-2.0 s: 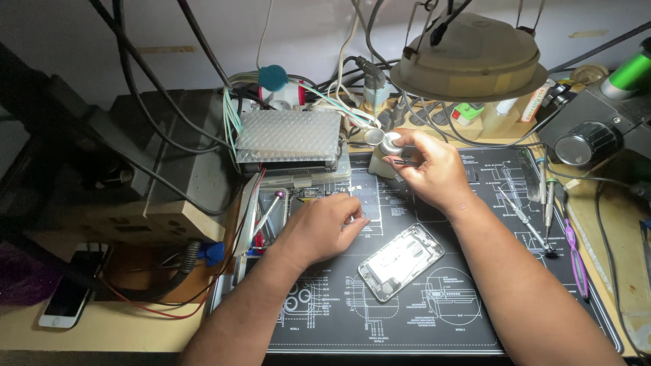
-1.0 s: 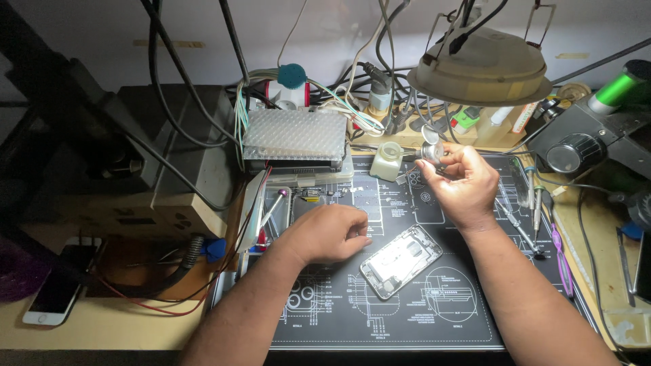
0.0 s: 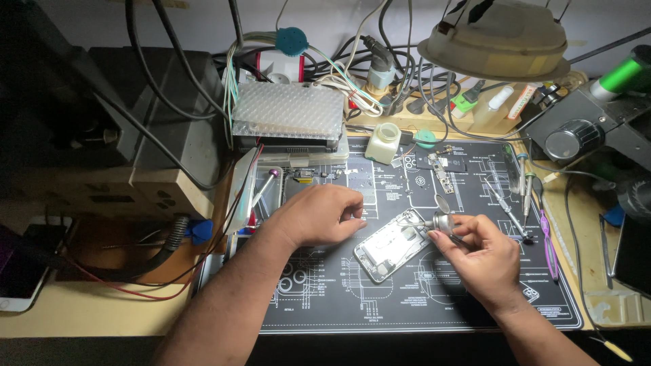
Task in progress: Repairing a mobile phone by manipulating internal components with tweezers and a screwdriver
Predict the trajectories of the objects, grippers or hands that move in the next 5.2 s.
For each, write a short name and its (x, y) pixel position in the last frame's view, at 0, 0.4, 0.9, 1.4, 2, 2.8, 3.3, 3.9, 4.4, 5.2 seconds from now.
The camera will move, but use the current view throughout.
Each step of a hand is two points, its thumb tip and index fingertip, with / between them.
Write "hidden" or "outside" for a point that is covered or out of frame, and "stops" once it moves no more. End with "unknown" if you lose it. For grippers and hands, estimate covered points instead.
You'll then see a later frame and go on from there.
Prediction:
metal flip-top pump cap: (442, 223) (451, 222) (455, 229) (459, 232) (455, 227) (488, 197) (493, 146) (475, 145) stops
black tweezers: (464, 245) (471, 245) (475, 251) (482, 252) (478, 248) hidden hidden (497, 171) (439, 129) (413, 132)
right hand: (435, 236)/(452, 230) (443, 235)/(466, 238) (446, 243)/(469, 242) (454, 246)/(473, 244) (453, 243)/(471, 240) (484, 202)/(498, 213) (478, 149)/(492, 158) (484, 164)/(490, 168) (451, 127)/(440, 121) (419, 134)/(411, 133)

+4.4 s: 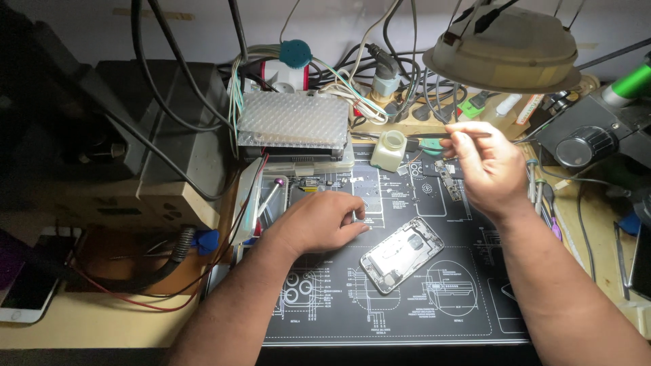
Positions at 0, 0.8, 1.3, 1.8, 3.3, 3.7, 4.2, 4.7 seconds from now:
silver phone rear housing: (402, 254) (402, 254) (401, 254) (402, 254) (422, 265) stops
black tweezers: (446, 136) (418, 139) (446, 269) (436, 264) (431, 274) (431, 274) (433, 273) (435, 267)
left hand: (359, 228)/(358, 222) (358, 225)/(360, 220) (379, 245)/(377, 239) (382, 246)/(370, 240) (399, 265)/(396, 248) stops
right hand: (457, 134)/(446, 128) (424, 141)/(416, 140) (450, 286)/(455, 285) (435, 275)/(440, 278) (432, 292)/(441, 304) (433, 289)/(443, 306) (433, 290)/(443, 305) (437, 284)/(448, 299)

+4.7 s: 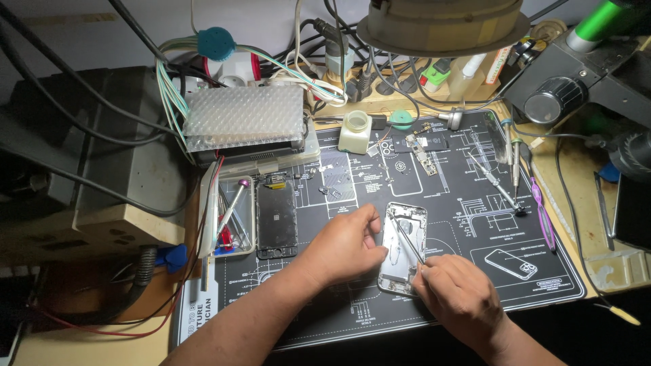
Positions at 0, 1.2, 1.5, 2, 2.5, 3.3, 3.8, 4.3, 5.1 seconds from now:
black tweezers: (414, 250) (433, 245) (426, 247) stops
left hand: (379, 252)/(376, 236) (382, 243)/(382, 218) (383, 241)/(381, 218) (383, 241)/(382, 216) (391, 242)/(369, 250) (388, 244)/(373, 241) (387, 243)/(372, 242) (386, 242)/(371, 241) (386, 244)/(378, 231)
right hand: (417, 268)/(429, 282) (448, 261)/(458, 264) (438, 260)/(449, 264) (437, 259)/(445, 261) (434, 258)/(443, 265) (435, 258)/(446, 264) (436, 260)/(447, 267) (437, 263)/(445, 266) (436, 255)/(446, 263)

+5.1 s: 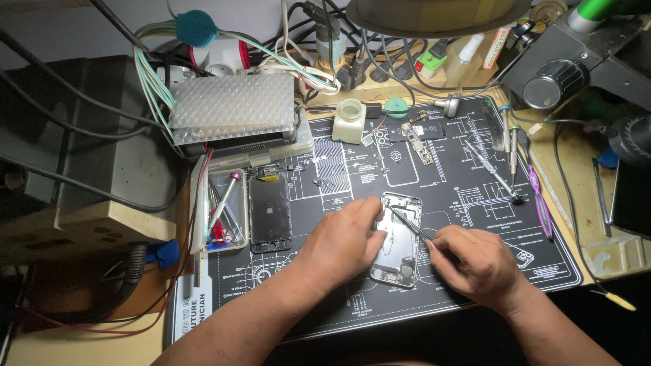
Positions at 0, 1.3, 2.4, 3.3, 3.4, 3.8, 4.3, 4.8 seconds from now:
black tweezers: (419, 233) (455, 211) (453, 212) (451, 207) (451, 207) (452, 186) (440, 161) (455, 173)
right hand: (431, 245)/(442, 253) (470, 218)/(469, 209) (460, 215)/(459, 212) (458, 210)/(456, 207) (460, 210)/(457, 208) (460, 186)/(459, 185) (448, 163)/(446, 160) (467, 176)/(467, 170)

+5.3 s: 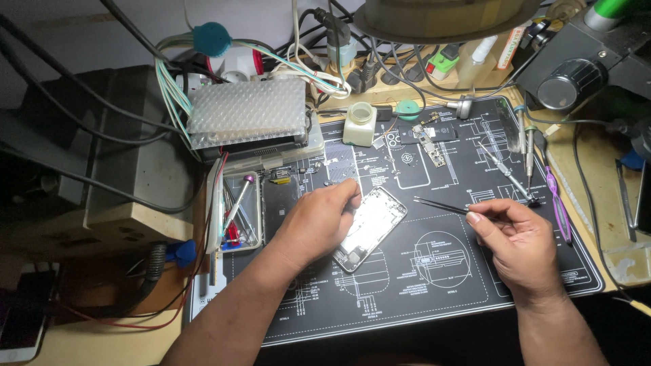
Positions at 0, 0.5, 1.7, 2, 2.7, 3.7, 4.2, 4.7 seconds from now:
black tweezers: (458, 209) (449, 223) (442, 227) (474, 199) (432, 178) (444, 177) (431, 185) (433, 187)
left hand: (341, 215)/(350, 207) (353, 226)/(355, 212) (347, 220)/(357, 212) (346, 220)/(357, 209) (346, 210)/(356, 200) (345, 209)/(354, 199) (359, 211)/(355, 197) (359, 212)/(355, 197)
right hand: (470, 218)/(473, 208) (457, 229)/(454, 224) (451, 232)/(449, 228) (488, 199)/(487, 192) (430, 172)/(431, 167) (445, 181)/(437, 175) (429, 193)/(423, 187) (428, 194)/(424, 191)

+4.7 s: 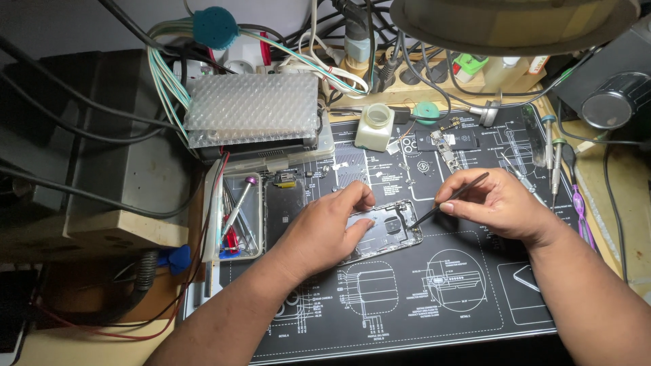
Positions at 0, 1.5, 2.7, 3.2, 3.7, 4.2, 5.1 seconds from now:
black tweezers: (450, 200) (453, 195) (438, 108) (394, 110) (466, 192) (456, 199) (453, 204)
left hand: (369, 225)/(366, 209) (373, 225)/(375, 204) (369, 237)/(366, 208) stops
right hand: (444, 208)/(440, 205) (443, 201)/(442, 199) (433, 116)/(442, 109) (393, 110)/(393, 109) (479, 182)/(475, 182) (468, 188)/(465, 189) (462, 198)/(459, 197)

